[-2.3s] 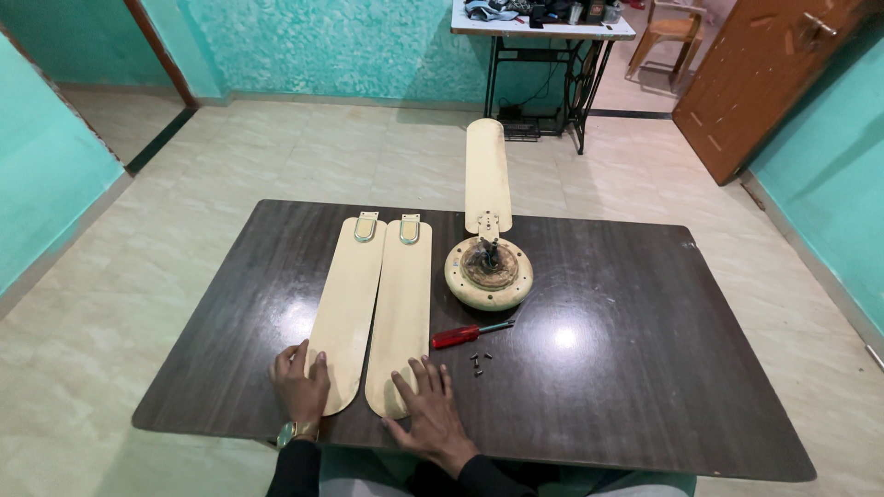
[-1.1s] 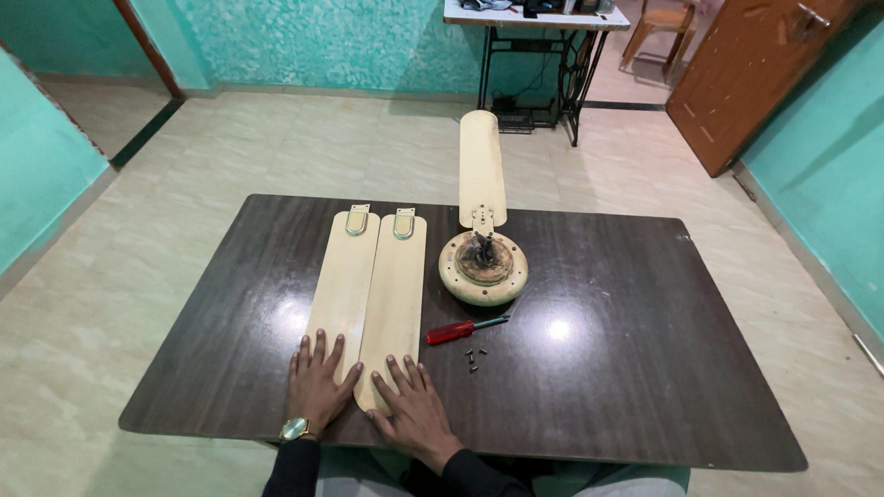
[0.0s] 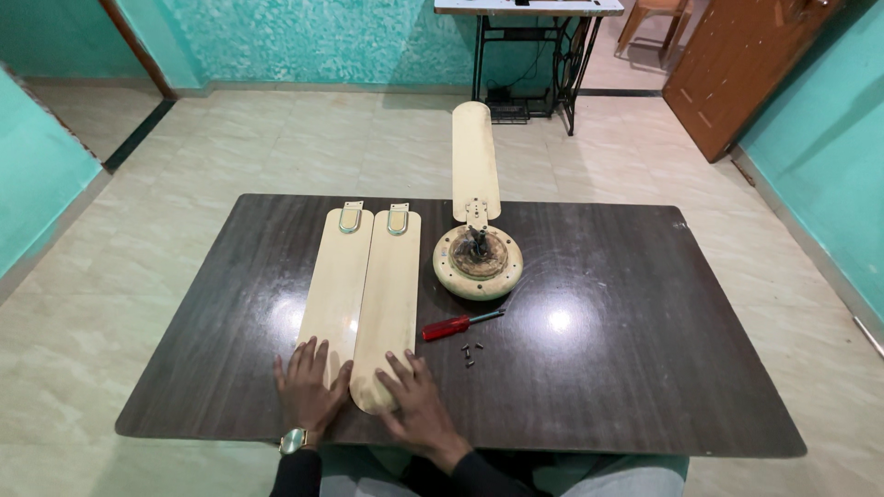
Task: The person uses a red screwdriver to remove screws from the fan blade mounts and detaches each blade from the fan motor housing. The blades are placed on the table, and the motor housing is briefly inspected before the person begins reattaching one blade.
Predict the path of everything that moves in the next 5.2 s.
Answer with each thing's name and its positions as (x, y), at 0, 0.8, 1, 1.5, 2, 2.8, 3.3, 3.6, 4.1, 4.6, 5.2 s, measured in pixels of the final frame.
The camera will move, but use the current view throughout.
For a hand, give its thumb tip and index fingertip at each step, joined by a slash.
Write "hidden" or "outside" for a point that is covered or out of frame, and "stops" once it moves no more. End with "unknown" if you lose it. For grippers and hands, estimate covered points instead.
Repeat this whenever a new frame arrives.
red-handled screwdriver: (457, 324) (464, 327) (488, 358) (530, 281) (507, 286) (562, 271) (527, 286) (533, 295) (537, 323) (575, 346) (629, 343)
cream fan motor housing with one blade: (478, 261) (478, 261) (478, 261) (478, 261) (479, 254) (479, 249) (479, 249) (473, 256) (466, 283) stops
left hand: (348, 365)/(325, 343) (435, 349)/(441, 326) (460, 373)/(472, 351) (486, 313)/(459, 281) (469, 283)/(461, 271) (487, 303)/(454, 269) (485, 310)/(465, 274) (478, 314)/(468, 277) (475, 324)/(468, 314) stops
right hand: (378, 410)/(381, 372) (486, 381)/(507, 352) (496, 373)/(510, 342) (518, 279)/(530, 271) (518, 289)/(522, 262) (555, 276)/(566, 279) (522, 303)/(541, 288) (555, 298)/(545, 273) (557, 316)/(544, 288) (555, 327)/(551, 340) (607, 318)/(623, 323)

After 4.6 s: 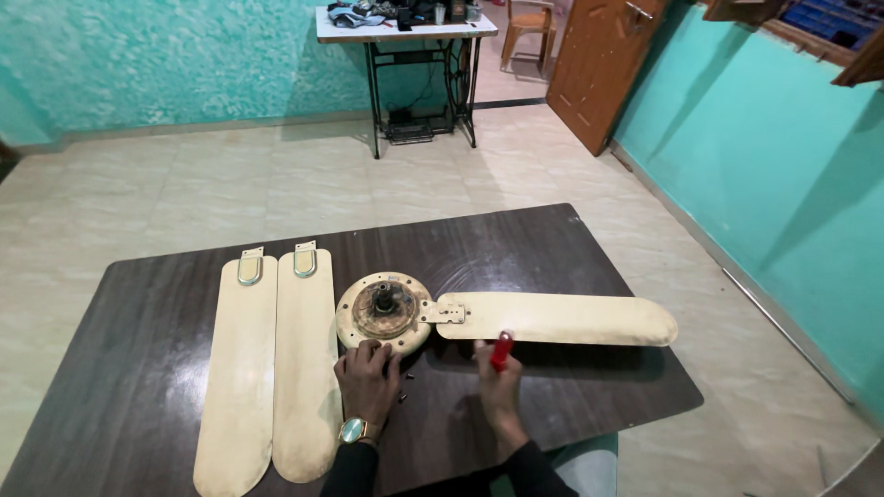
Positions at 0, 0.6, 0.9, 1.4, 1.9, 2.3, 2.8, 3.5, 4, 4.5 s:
red-handled screwdriver: (500, 356) (550, 339) (551, 335) (554, 348) (471, 284) (449, 280) (436, 278) (433, 279) (427, 285) (426, 287)
right hand: (479, 342)/(478, 355) (527, 320)/(542, 321) (528, 317)/(543, 315) (547, 333)/(552, 331) (458, 281)/(481, 267) (433, 283)/(459, 256) (423, 288)/(441, 252) (422, 289)/(437, 245) (410, 282)/(425, 257) (414, 279)/(422, 259)

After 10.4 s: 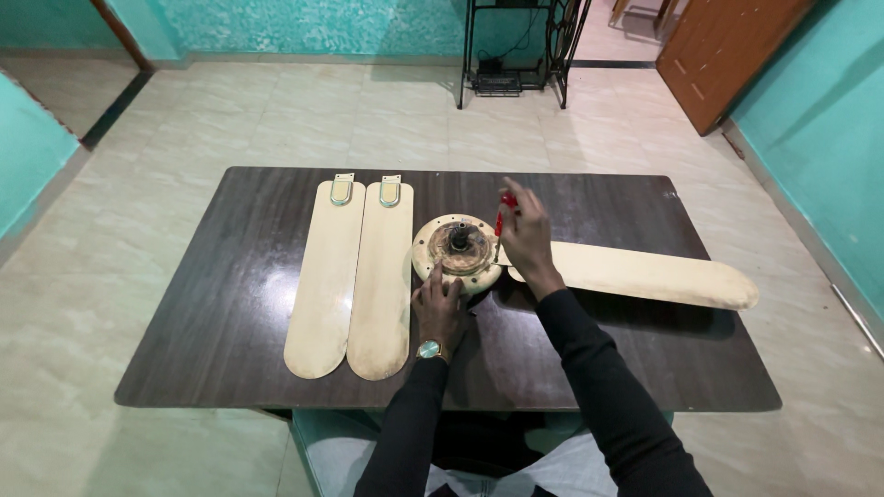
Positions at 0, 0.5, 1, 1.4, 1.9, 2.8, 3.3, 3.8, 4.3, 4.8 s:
right hand: (498, 207)/(501, 186) (502, 210)/(500, 188) (505, 212)/(504, 183) (496, 209)/(499, 183) (502, 214)/(502, 181) (501, 213)/(499, 178) (494, 213)/(500, 185) (490, 216)/(502, 185) (483, 218)/(499, 195) (491, 217)/(503, 192)

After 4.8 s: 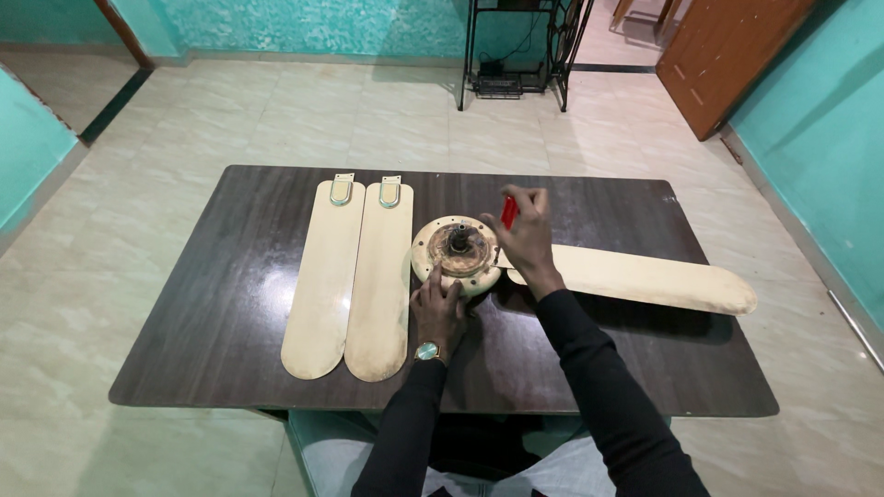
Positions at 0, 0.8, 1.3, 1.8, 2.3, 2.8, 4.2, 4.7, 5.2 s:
red-handled screwdriver: (506, 225) (504, 225) (529, 261) (520, 350) (518, 348) (518, 348) hidden (516, 354) (521, 352)
small dark screw: hidden hidden (495, 265) (495, 265) (495, 265) (494, 265) (473, 321) stops
right hand: (491, 219)/(503, 195) (488, 219)/(504, 185) (536, 263)/(549, 248) (517, 366)/(527, 367) (512, 344)/(529, 336) (494, 262)/(501, 262) (476, 332)/(477, 325) (528, 367)/(508, 350) (528, 381)/(510, 366)

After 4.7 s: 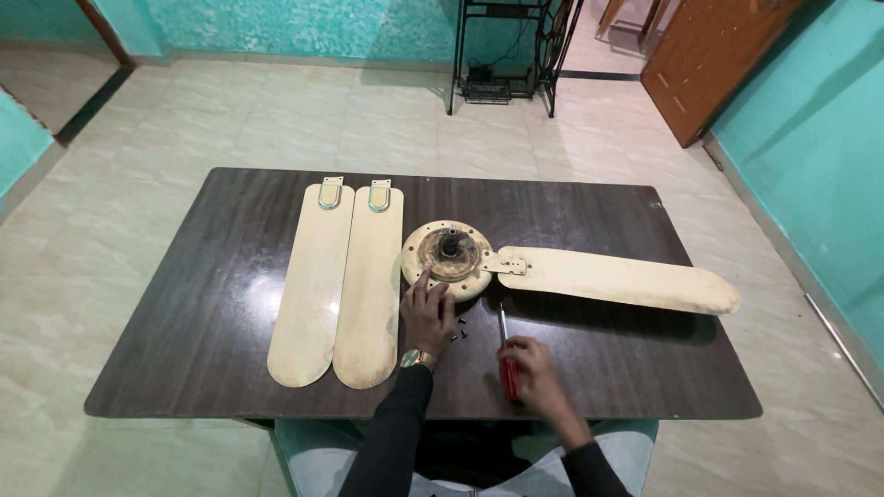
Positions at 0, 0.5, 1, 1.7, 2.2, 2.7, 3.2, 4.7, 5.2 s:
red-handled screwdriver: (507, 359) (511, 356) (535, 231) (507, 216) (496, 215) (496, 213) (494, 210) (495, 219) (495, 221)
right hand: (518, 371)/(498, 355) (518, 386)/(500, 371) (540, 226)/(563, 198) (507, 210)/(521, 182) (486, 206)/(502, 185) (492, 201)/(500, 183) (478, 202)/(496, 184) (500, 197)/(494, 187) (489, 203)/(494, 189)

